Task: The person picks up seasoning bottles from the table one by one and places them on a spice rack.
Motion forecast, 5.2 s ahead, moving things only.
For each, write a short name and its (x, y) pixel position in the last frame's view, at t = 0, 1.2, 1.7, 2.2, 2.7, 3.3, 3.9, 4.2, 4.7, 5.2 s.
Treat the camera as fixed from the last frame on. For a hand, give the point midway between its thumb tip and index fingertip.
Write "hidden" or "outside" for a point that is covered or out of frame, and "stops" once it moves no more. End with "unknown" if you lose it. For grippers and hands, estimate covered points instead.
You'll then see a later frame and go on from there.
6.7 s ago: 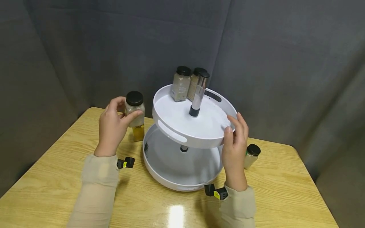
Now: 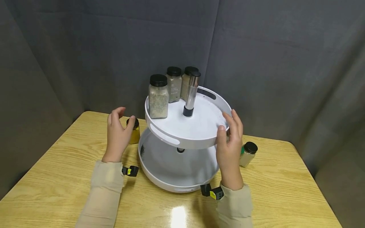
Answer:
black-lidded jar of yellow spice: (135, 132) (133, 129) (133, 129) (133, 129) (133, 129) (131, 128) (131, 124) (129, 121) (128, 118) (127, 116)
left hand: (133, 113) (137, 125) (137, 126) (137, 126) (136, 126) (134, 124) (134, 119) (133, 116) (132, 113) (131, 110)

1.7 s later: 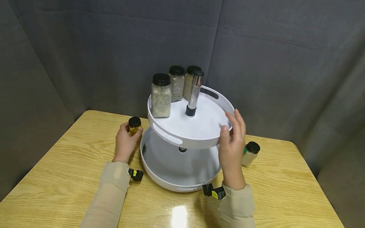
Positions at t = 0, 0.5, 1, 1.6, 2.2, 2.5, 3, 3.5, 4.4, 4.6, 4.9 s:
black-lidded jar of yellow spice: (135, 129) (135, 129) (135, 129) (133, 128) (133, 123) (131, 120) (130, 117) (130, 115) (135, 113) (136, 112) (137, 107)
left hand: (139, 125) (139, 125) (138, 125) (136, 123) (136, 119) (135, 115) (134, 113) (134, 110) (140, 107) (141, 107) (142, 102)

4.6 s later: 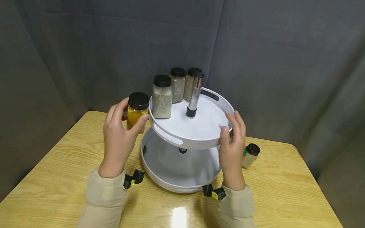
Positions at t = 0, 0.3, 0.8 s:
black-lidded jar of yellow spice: (137, 113) (138, 108) (145, 97)
left hand: (142, 108) (143, 103) (152, 91)

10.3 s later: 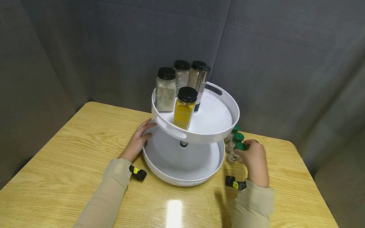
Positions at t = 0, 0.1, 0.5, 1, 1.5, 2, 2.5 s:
small green-capped spice bottle: (236, 153) (236, 153) (234, 153) (232, 153) (232, 152) (234, 149) (239, 143)
right hand: (238, 145) (238, 146) (235, 147) (230, 149) (229, 148) (232, 144) (238, 139)

